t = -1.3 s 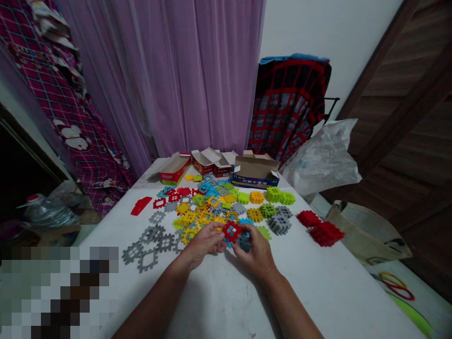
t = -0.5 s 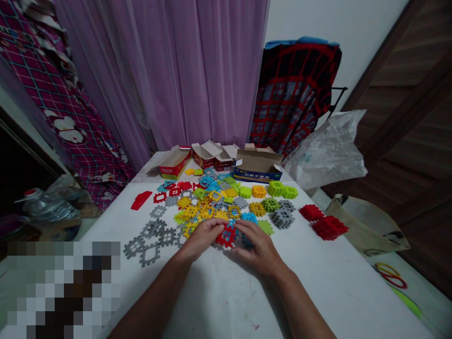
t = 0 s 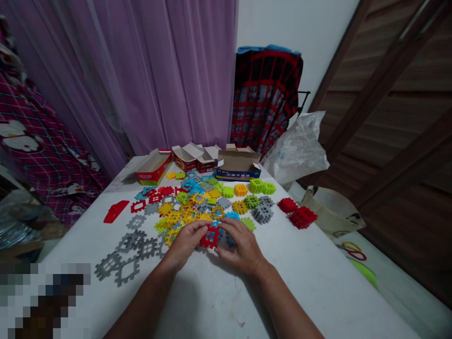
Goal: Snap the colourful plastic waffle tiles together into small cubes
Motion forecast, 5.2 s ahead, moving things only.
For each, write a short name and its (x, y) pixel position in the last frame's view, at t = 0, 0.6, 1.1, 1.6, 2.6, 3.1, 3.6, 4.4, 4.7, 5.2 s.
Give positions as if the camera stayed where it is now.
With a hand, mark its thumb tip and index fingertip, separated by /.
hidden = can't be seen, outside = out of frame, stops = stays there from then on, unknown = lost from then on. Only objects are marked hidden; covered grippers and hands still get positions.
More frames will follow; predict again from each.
red window waffle tile: (210, 237) (315, 210) (307, 212) stops
red open-frame waffle tile: hidden hidden hidden hidden hidden hidden hidden (183, 206) (193, 218) (197, 222)
solid lime green waffle tile: hidden hidden hidden hidden (178, 175) (181, 175) (178, 183) (165, 207) (184, 208) (180, 212)
left hand: (212, 227)/(213, 224) (182, 212)/(180, 207) (184, 218)/(181, 210) (184, 217)/(181, 209) (174, 201)/(176, 196) (185, 181)/(182, 171) (180, 189)/(180, 181) (184, 205)/(183, 204) (194, 208)/(193, 210) (188, 208)/(182, 204)
right hand: (219, 248)/(216, 226) (314, 217)/(323, 214) (309, 219)/(317, 215) (308, 220)/(316, 215) (256, 213)/(253, 205) unknown

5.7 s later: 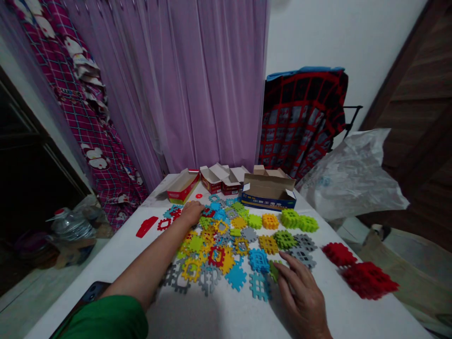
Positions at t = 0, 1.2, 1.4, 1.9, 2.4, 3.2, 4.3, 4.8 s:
red window waffle tile: hidden (230, 248) (238, 262) (246, 262) (249, 259) (375, 262) (376, 274) (373, 273)
left hand: (200, 214)/(204, 212) (228, 246)/(228, 245) (236, 259)/(237, 256) (241, 264)/(238, 263) (249, 268)/(245, 267) (236, 261)/(235, 253) (229, 269)/(230, 257) (227, 265)/(227, 254)
right hand: (280, 276)/(274, 266) (261, 278)/(261, 258) (252, 285)/(256, 255) (255, 281)/(257, 262) (253, 276)/(259, 264) (371, 274)/(386, 276) (387, 288)/(400, 288) (383, 286)/(397, 285)

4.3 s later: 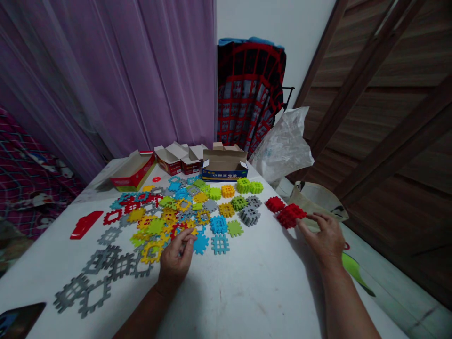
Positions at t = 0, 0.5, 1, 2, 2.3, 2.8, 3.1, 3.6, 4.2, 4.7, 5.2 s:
red open-frame waffle tile: (181, 229) (181, 229) (181, 229) (178, 233) (185, 230) (183, 234) (181, 241) (200, 242) (298, 209) (294, 209) (290, 211)
left hand: (191, 240)/(192, 230) (188, 238)/(188, 228) (165, 229)/(167, 223) (145, 234)/(151, 228) (158, 234)/(162, 228) (179, 232)/(182, 231) (177, 232)/(183, 236) (179, 233)/(187, 230) (182, 243)/(185, 231) stops
right hand: (299, 218)/(305, 216) (297, 217)/(304, 215) (303, 221)/(303, 218) (185, 240)/(181, 227) (190, 235)/(192, 224) (188, 244)/(190, 237) (194, 248)/(192, 226) (209, 247)/(211, 233) (297, 213)/(306, 212) (295, 214)/(302, 212) (289, 215)/(288, 211)

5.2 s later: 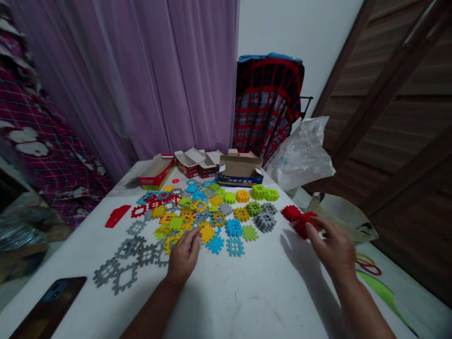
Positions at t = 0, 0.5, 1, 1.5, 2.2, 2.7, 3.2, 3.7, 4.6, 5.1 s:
solid lime green waffle tile: (176, 223) (176, 223) (176, 223) (176, 223) (176, 223) (176, 223) (176, 223) (176, 223) (152, 222) (148, 223)
heap of mixed-colour waffle tiles: (187, 215) (187, 215) (187, 215) (187, 215) (187, 215) (187, 215) (187, 215) (188, 218) (171, 217) (163, 213)
left hand: (197, 238)/(201, 230) (197, 239)/(203, 233) (159, 228)/(163, 223) (163, 229)/(168, 223) (194, 235)/(197, 233) (198, 234)/(196, 238) (189, 228)/(190, 229) (214, 257)/(216, 241) (215, 235)/(221, 226) (189, 217)/(191, 215)
right hand: (306, 223)/(306, 219) (218, 233)/(216, 232) (204, 241)/(208, 232) (203, 239)/(206, 238) (217, 222)/(217, 240) (210, 232)/(210, 226) (210, 234)/(217, 217) (237, 231)/(233, 226) (237, 228)/(231, 225) (240, 227)/(233, 223)

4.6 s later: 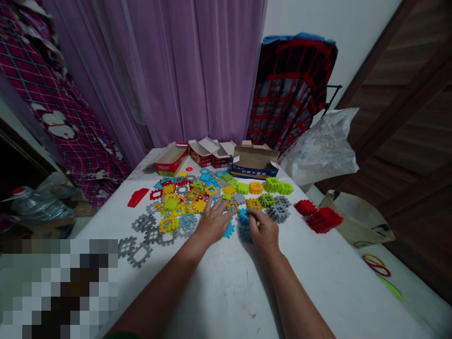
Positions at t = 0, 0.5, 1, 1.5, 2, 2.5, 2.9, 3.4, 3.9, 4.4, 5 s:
blue open-frame waffle tile: hidden (212, 207) (213, 208) (229, 214) (236, 225) (237, 222) (248, 214) stops
left hand: (229, 221)/(235, 213) (204, 203)/(205, 201) (216, 212)/(215, 211) (226, 214)/(223, 219) (231, 226)/(227, 228) (235, 227)/(230, 230) (216, 212)/(214, 212) (210, 214)/(210, 210) stops
right hand: (252, 216)/(245, 212) (255, 214)/(248, 211) (263, 213)/(256, 209) (238, 215)/(236, 216) (244, 217)/(241, 214) (235, 233)/(244, 223) (248, 219)/(257, 216) (246, 221)/(256, 217) stops

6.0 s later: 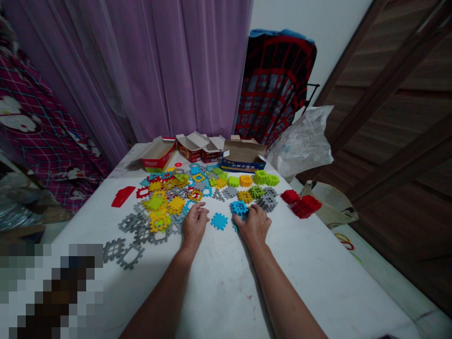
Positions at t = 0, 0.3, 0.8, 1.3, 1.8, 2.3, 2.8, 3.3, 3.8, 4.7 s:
left hand: (206, 209)/(205, 205) (206, 209)/(205, 205) (205, 209)/(205, 205) (216, 216)/(220, 207) (223, 214)/(228, 205) (225, 214)/(231, 205) (228, 215)/(235, 204) (228, 216)/(235, 204) (229, 216)/(233, 203) (209, 214)/(214, 205)
right hand: (238, 214)/(247, 209) (237, 212)/(246, 207) (244, 216)/(246, 208) (253, 217)/(248, 211) (249, 216)/(245, 211) (247, 216)/(243, 210) (247, 216)/(243, 211) (248, 215)/(244, 209) (249, 214)/(245, 208) (237, 211)/(247, 203)

